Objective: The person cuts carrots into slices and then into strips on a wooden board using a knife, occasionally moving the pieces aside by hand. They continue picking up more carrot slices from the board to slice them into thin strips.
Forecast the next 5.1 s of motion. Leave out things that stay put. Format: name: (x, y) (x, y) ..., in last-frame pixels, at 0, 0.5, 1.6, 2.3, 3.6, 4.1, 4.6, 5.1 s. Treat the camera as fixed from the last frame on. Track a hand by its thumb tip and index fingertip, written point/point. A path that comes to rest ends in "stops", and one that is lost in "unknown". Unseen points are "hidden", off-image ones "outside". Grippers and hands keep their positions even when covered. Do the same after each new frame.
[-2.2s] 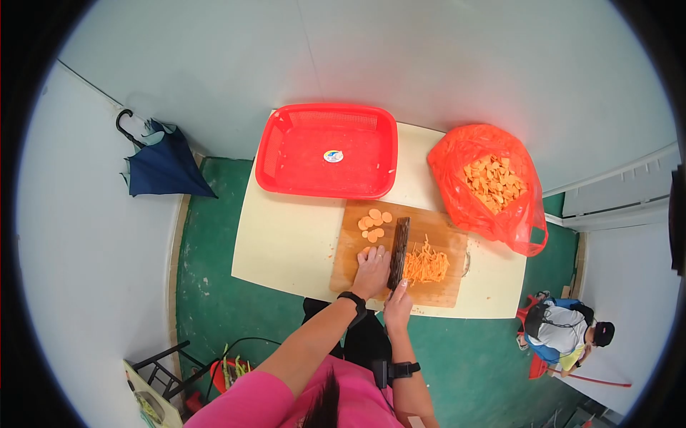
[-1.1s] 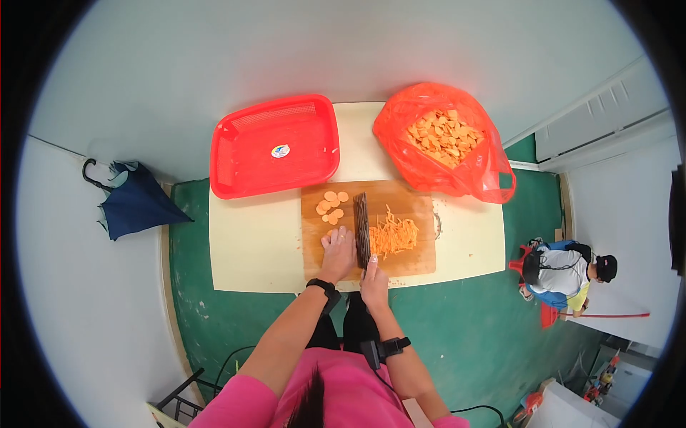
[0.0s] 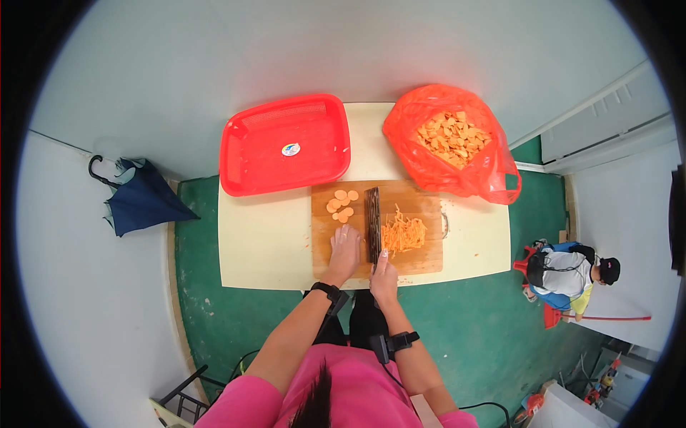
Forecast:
left hand: (358, 239)/(357, 236) (341, 236)/(336, 230) (365, 244)/(359, 242) (364, 240)/(359, 239) (363, 241)/(361, 237) (363, 248)/(360, 237) (364, 253)/(361, 236) (365, 241)/(360, 236)

